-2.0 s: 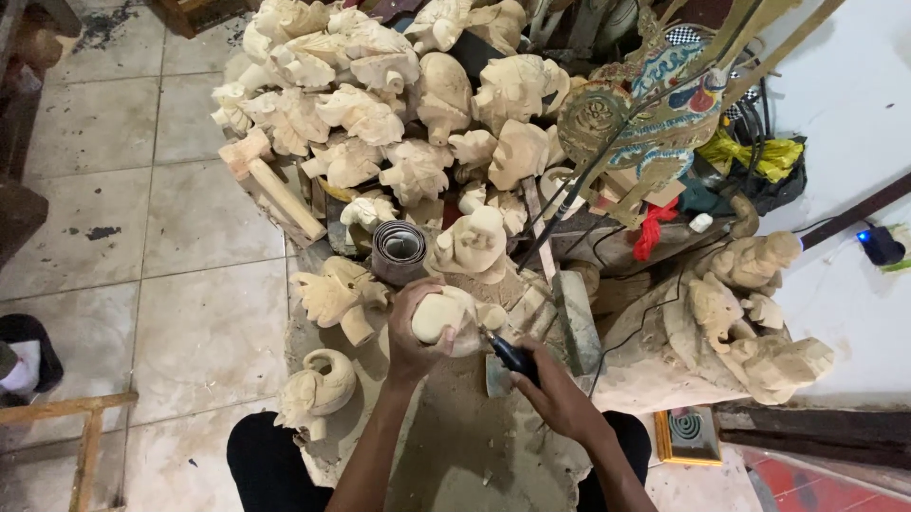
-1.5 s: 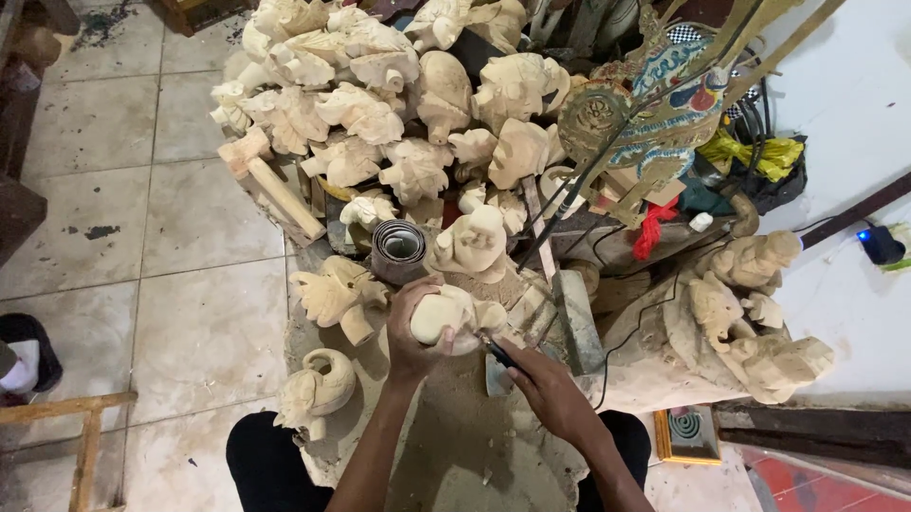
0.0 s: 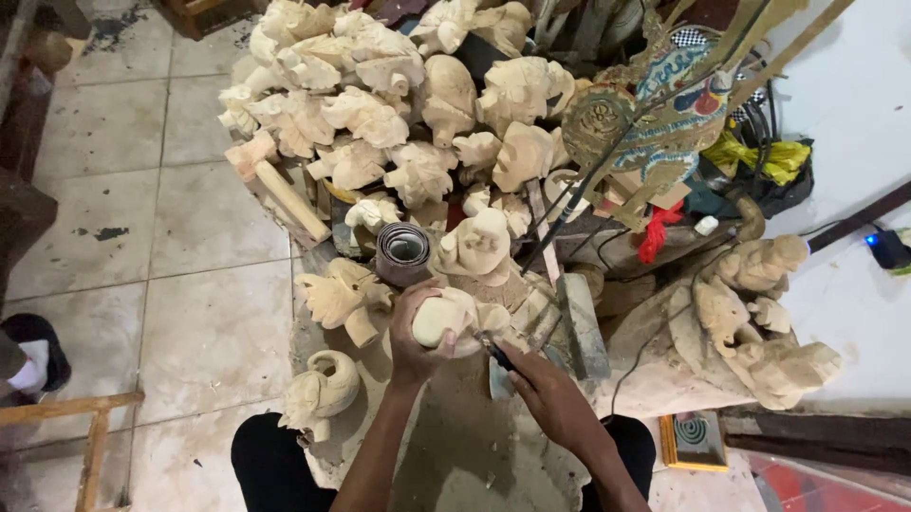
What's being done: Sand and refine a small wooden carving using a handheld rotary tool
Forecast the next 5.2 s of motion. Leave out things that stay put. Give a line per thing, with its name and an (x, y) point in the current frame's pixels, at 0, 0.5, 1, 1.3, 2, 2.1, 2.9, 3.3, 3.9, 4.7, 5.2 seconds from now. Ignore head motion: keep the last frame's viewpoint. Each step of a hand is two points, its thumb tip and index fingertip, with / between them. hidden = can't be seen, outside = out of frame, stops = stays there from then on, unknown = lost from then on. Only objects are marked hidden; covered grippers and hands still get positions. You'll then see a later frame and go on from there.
black corded rotary tool: (515, 367) (513, 367) (513, 366) (514, 362) (510, 374) (511, 372) (514, 363) (515, 359) (529, 353) stops

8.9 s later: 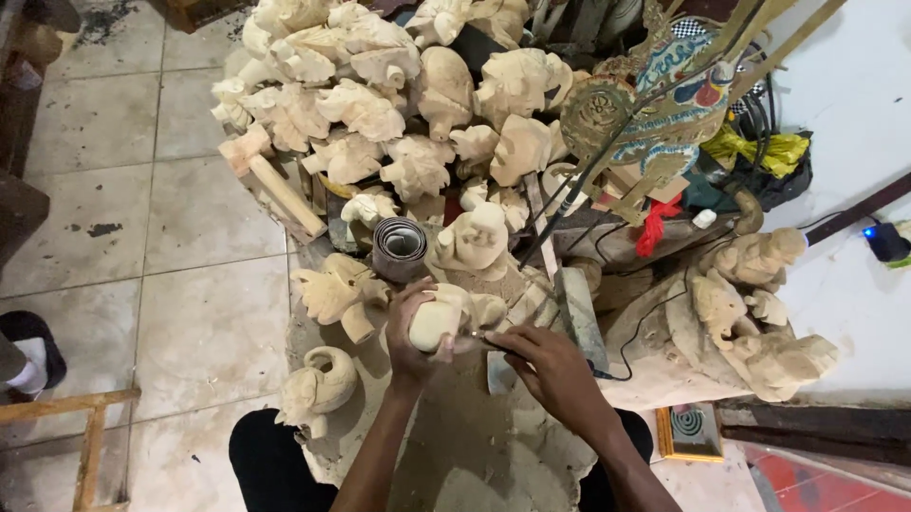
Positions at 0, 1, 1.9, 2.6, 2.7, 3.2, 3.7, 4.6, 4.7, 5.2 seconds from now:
black corded rotary tool: (525, 353) (523, 355) (530, 344) (529, 344) (531, 341) (526, 354) (513, 367) (519, 364) (518, 356) (523, 354)

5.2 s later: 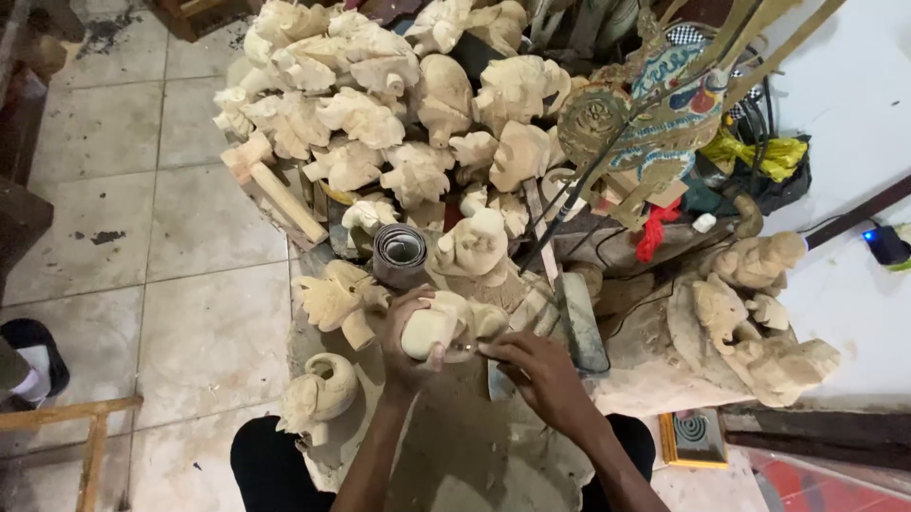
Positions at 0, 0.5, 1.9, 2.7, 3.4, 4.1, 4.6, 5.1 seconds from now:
pale wooden figurine carving: (440, 327) (439, 328) (462, 332) (469, 339) (469, 328) (457, 328) (452, 317) (452, 318)
black corded rotary tool: (522, 360) (522, 354) (544, 365) (532, 356) (530, 353) (527, 360) (527, 356) (510, 347)
left hand: (440, 342)/(426, 304) (439, 342)/(427, 305) (465, 329)/(466, 287) (456, 332)/(458, 288) (500, 366)/(439, 305) (459, 369)/(439, 288) (451, 344)/(428, 277) (458, 349)/(426, 284)
right hand: (500, 368)/(480, 347) (504, 364)/(485, 348) (531, 371)/(522, 344) (514, 357)/(503, 341) (513, 358)/(502, 339) (508, 357)/(502, 340) (511, 354)/(508, 336) (490, 345)/(484, 328)

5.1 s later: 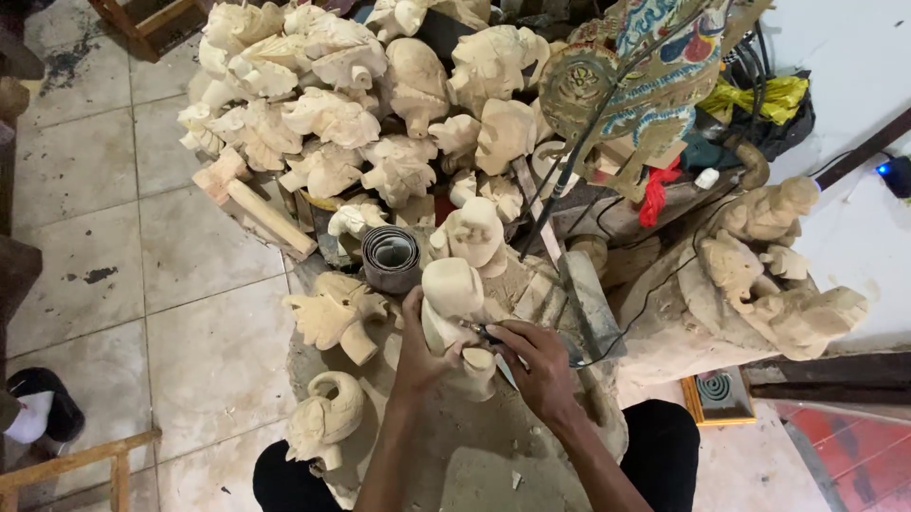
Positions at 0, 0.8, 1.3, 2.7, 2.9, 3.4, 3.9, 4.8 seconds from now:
pale wooden figurine carving: (455, 319) (443, 313) stops
left hand: (466, 350)/(424, 286) (443, 337)/(411, 275) (440, 337)/(412, 274) (439, 336)/(412, 271) (439, 337)/(414, 274) (436, 335)/(412, 273) (436, 332)/(416, 269) (429, 318)/(417, 257)
right hand: (500, 343)/(490, 326) (502, 342)/(495, 326) (500, 340)/(489, 324) (500, 326)/(490, 309) (501, 322)/(490, 306) (499, 320)/(490, 304) (503, 324)/(493, 308) (498, 331)/(487, 311)

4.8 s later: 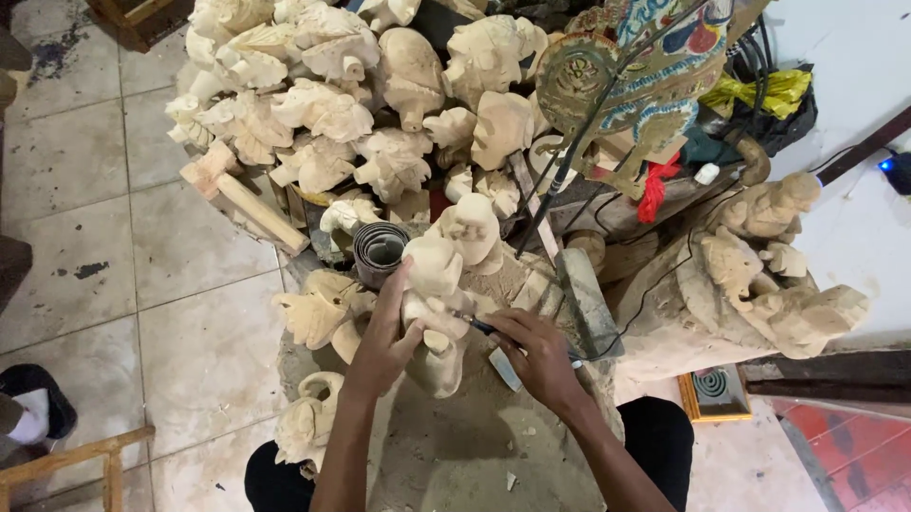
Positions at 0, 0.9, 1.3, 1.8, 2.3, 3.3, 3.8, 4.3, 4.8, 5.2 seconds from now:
pale wooden figurine carving: (436, 309) (439, 308) (439, 307) (445, 309) stops
left hand: (422, 319)/(410, 256) (457, 348)/(420, 248) (449, 343)/(420, 245) (446, 337)/(421, 243) (459, 334)/(443, 243) (452, 322)/(437, 244) (446, 324)/(431, 247) (441, 330)/(429, 245) (435, 341)/(424, 245) (435, 344)/(430, 249)
right hand: (494, 332)/(482, 312) (487, 335)/(471, 317) (487, 335)/(470, 316) (502, 337)/(492, 314) (506, 339)/(493, 316) (498, 348)/(484, 329) (492, 356)/(482, 329) (504, 344)/(495, 320) (498, 347)/(487, 331) (505, 325)/(497, 307)

